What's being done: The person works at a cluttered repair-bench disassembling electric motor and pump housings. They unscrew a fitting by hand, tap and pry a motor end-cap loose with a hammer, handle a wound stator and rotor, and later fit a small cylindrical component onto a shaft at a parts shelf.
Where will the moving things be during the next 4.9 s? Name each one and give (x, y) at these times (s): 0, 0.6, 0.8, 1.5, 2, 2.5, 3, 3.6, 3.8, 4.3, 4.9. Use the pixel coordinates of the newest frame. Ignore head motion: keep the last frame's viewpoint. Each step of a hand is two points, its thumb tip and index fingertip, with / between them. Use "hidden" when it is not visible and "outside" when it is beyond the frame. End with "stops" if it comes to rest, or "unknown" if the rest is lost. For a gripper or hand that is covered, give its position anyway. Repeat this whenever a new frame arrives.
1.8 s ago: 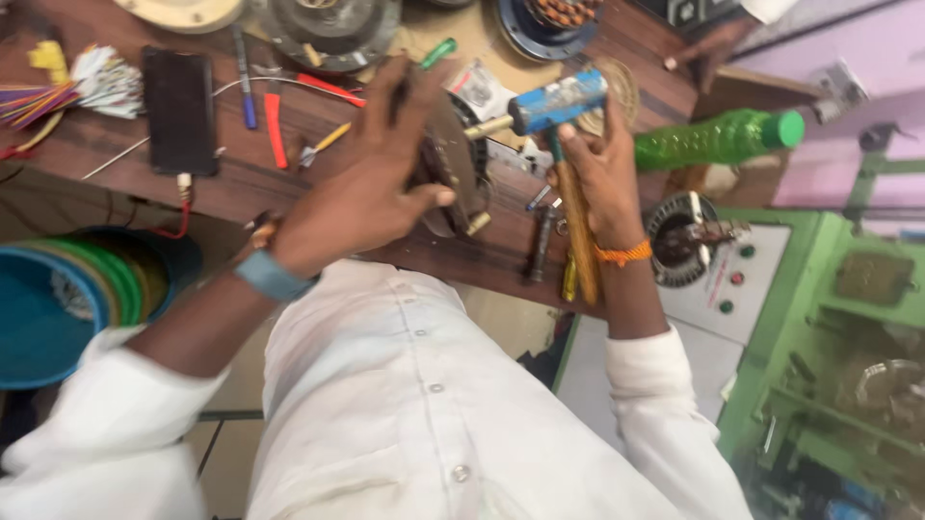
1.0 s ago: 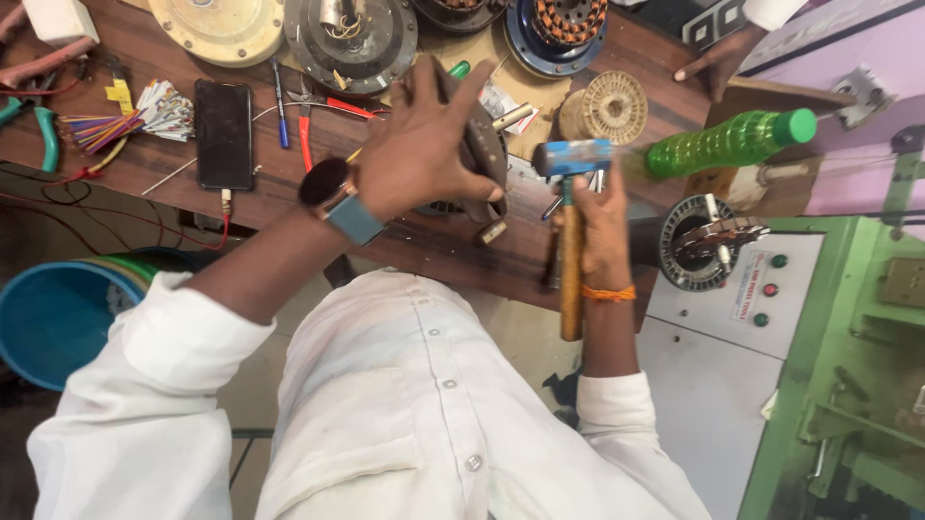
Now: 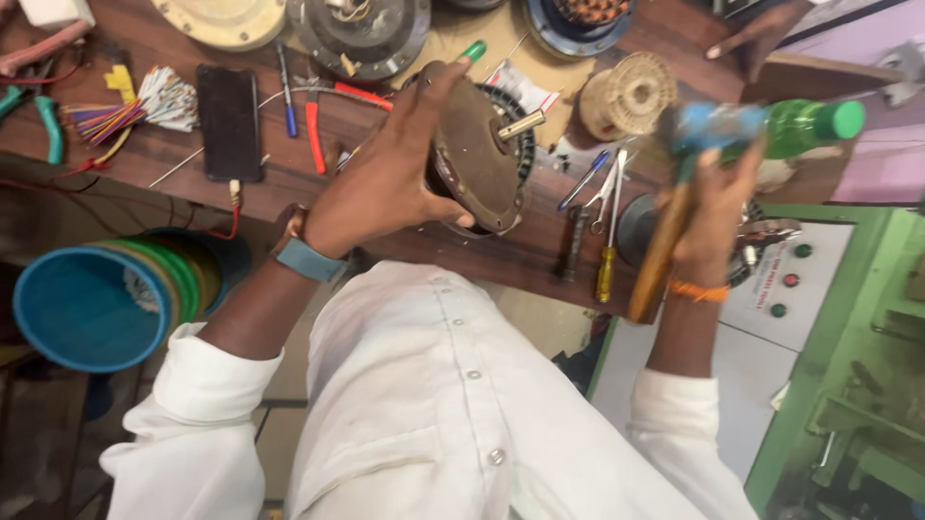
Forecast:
blue-headed hammer with wooden handle: (682, 188) (552, 254) (544, 241) (535, 237) stops
brown round motor cover: (474, 149) (470, 141) (482, 135) (490, 128) (482, 133) (503, 119) (684, 135) (703, 320) (671, 333) (622, 295) (395, 219)
copper-wound stator with shaft: hidden hidden hidden hidden hidden hidden (647, 126) (660, 285) (639, 309) (592, 283) hidden
motor housing with pink rotor ring: hidden hidden hidden hidden hidden (465, 201) (465, 201) (483, 134) stops
left hand: (465, 231)/(454, 59) (430, 219)/(394, 84) (451, 218)/(400, 93) (445, 194)/(448, 93) (439, 196)/(448, 87) (449, 182)/(467, 67) (437, 95)/outside (477, 146)/(490, 141) (478, 123)/(491, 112) (479, 256)/(508, 198) (361, 238)/(386, 170)
right hand: (696, 153)/(747, 119) (557, 215)/(589, 204) (551, 199)/(594, 184) (563, 129)/(561, 113) (545, 143)/(552, 119) (594, 138)/(581, 110) (660, 183)/(633, 127) (643, 273)/(649, 238) (625, 295)/(627, 262) (612, 306)/(584, 243) (523, 224)/(550, 172)

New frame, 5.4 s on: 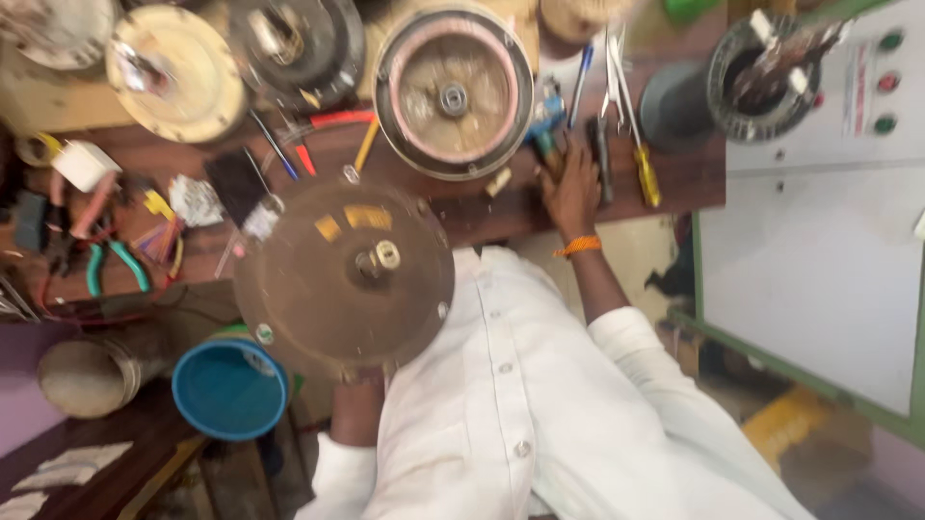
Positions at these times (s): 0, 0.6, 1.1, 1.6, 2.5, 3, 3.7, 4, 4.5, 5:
blue-headed hammer with wooden handle: (551, 152) (553, 137) (672, 161) (473, 231) (570, 216) (566, 187) stops
brown round motor cover: (347, 274) (358, 256) (361, 235) (395, 228) hidden hidden hidden hidden hidden (500, 136)
motor housing with pink rotor ring: (454, 92) (454, 92) (454, 92) (454, 92) (454, 92) (454, 91) outside outside outside outside
left hand: (353, 324)/(340, 263) (356, 290)/(340, 233) (360, 280)/(340, 221) (380, 292)/(380, 211) unknown
right hand: (538, 171)/(566, 128) (523, 134)/(559, 71) (682, 137)/(703, 89) (525, 210)/(512, 108) (561, 178)/(576, 157) (508, 94)/(525, 49) (653, 1)/outside outside (627, 18)/(629, 11) (564, 132)/(544, 80)

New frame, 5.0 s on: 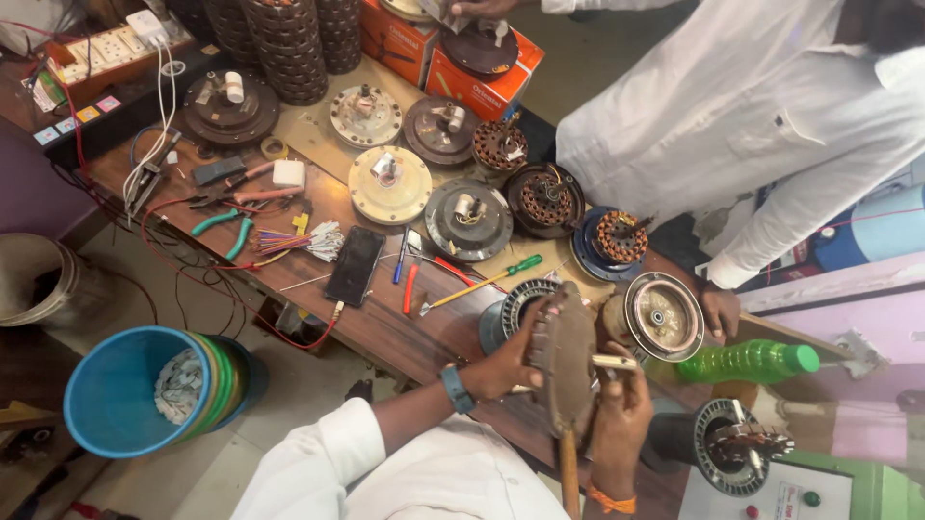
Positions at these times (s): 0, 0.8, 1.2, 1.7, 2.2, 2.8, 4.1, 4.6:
brown round motor cover: (569, 361) (555, 324) (539, 327) (551, 330) (688, 390) outside (427, 146) (429, 160)
copper-wound stator with shaft: (543, 347) hidden hidden hidden (541, 324) stops
left hand: (538, 383)/(548, 298) (524, 345)/(535, 271) (501, 314)/(508, 294) (506, 316)/(502, 291) (541, 260)/(547, 247) (565, 184)/(561, 177) (439, 161)/(452, 144) (456, 210)/(470, 183)
right hand: (615, 387)/(611, 351) (571, 327)/(579, 319) (567, 322)/(579, 307) (603, 336)/(600, 326) (745, 454)/(748, 413) outside (569, 479)/(564, 466) (546, 467)/(542, 456)

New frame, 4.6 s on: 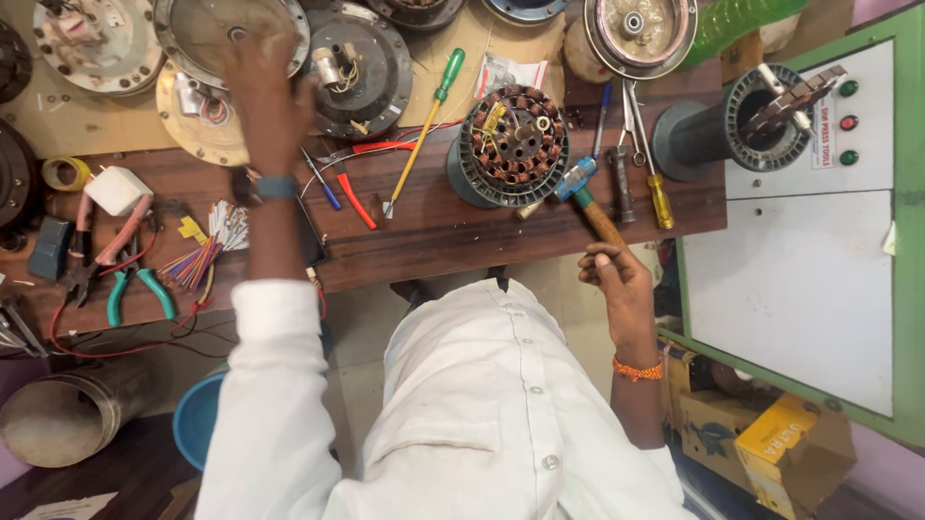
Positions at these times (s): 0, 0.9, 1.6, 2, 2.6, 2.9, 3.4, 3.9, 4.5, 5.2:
brown round motor cover: (231, 29) (259, 57) stops
small green screwdriver: hidden (574, 140) (571, 122) (570, 126) (572, 124) (584, 125) (621, 165) (569, 174) (575, 179) (548, 152)
left hand: (323, 72)/(306, 22) (513, 137)/(514, 116) (493, 142)/(508, 112) (511, 134)/(498, 116) (507, 131)/(501, 107) (495, 131)/(489, 107) (482, 181)/(475, 161) (490, 164)/(486, 152) (501, 172)/(495, 154) (518, 153)/(504, 104)
right hand: (598, 257)/(588, 249) (651, 169)/(643, 164) (529, 129)/(522, 115) (539, 129)/(537, 66) (538, 120)/(558, 47) (555, 106)/(587, 43) (572, 164)/(572, 147) (528, 169)/(543, 162) (540, 168)/(550, 161) (539, 149)/(534, 140)

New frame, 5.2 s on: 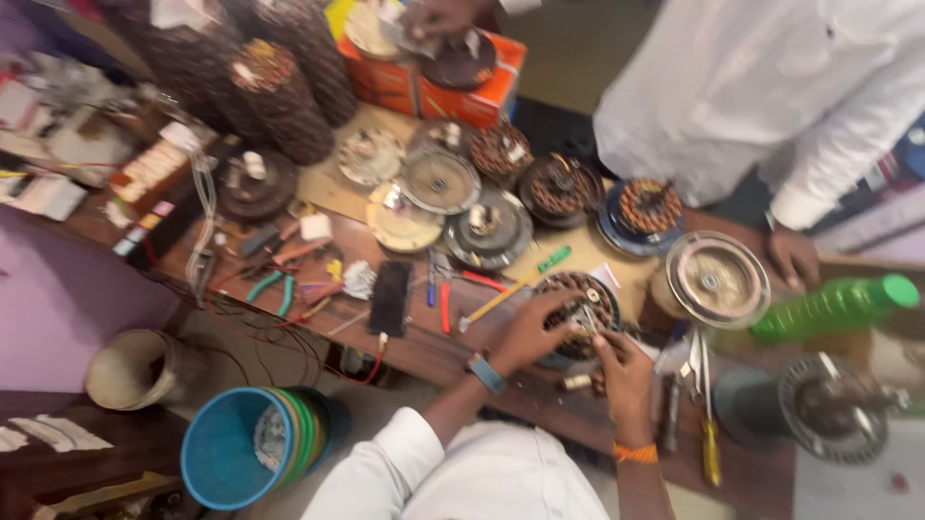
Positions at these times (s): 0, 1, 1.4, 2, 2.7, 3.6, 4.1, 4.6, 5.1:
small green screwdriver: (597, 329) (602, 334) (603, 340) (599, 344) (599, 336) (612, 345) (595, 322) (590, 316) (600, 322)
left hand: (578, 330)/(581, 291) (558, 342)/(576, 294) (568, 323)/(583, 297) (572, 324)/(583, 297) (575, 328)/(585, 297) (575, 327)/(587, 294) (572, 328)/(594, 287) (572, 326)/(596, 296) (580, 334)/(597, 317)
right hand: (599, 338)/(597, 332) (607, 336)/(598, 329) (612, 339)/(610, 330) (606, 344)/(598, 342) (596, 342)/(598, 327) (610, 334)/(593, 333) (595, 326)/(591, 318) (600, 325)/(595, 312) (605, 329)/(600, 317)

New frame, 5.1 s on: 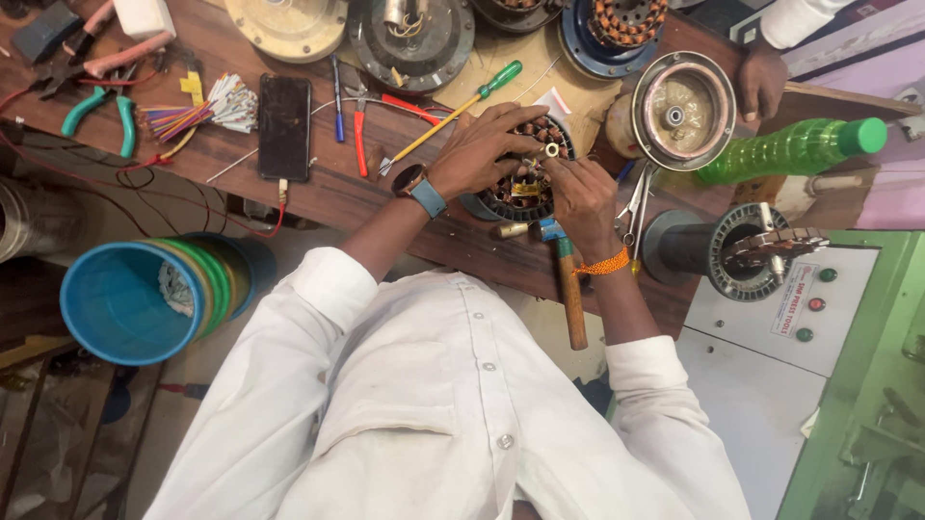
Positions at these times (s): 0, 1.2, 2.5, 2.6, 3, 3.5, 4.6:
small green screwdriver: (546, 163) (554, 166) (536, 172) (537, 172) (541, 187) (545, 177) (529, 230)
left hand: (521, 175)/(543, 155) (532, 168)/(554, 145) (520, 178)/(539, 156) (517, 177)/(539, 156) (518, 190)/(529, 149) (519, 200)/(527, 154) (515, 199)/(524, 164)
right hand: (551, 171)/(547, 157) (554, 173)/(545, 161) (542, 193)/(538, 180) (546, 191)/(541, 178) (539, 192)/(528, 183) (541, 180)/(548, 177) (521, 194)/(505, 195)

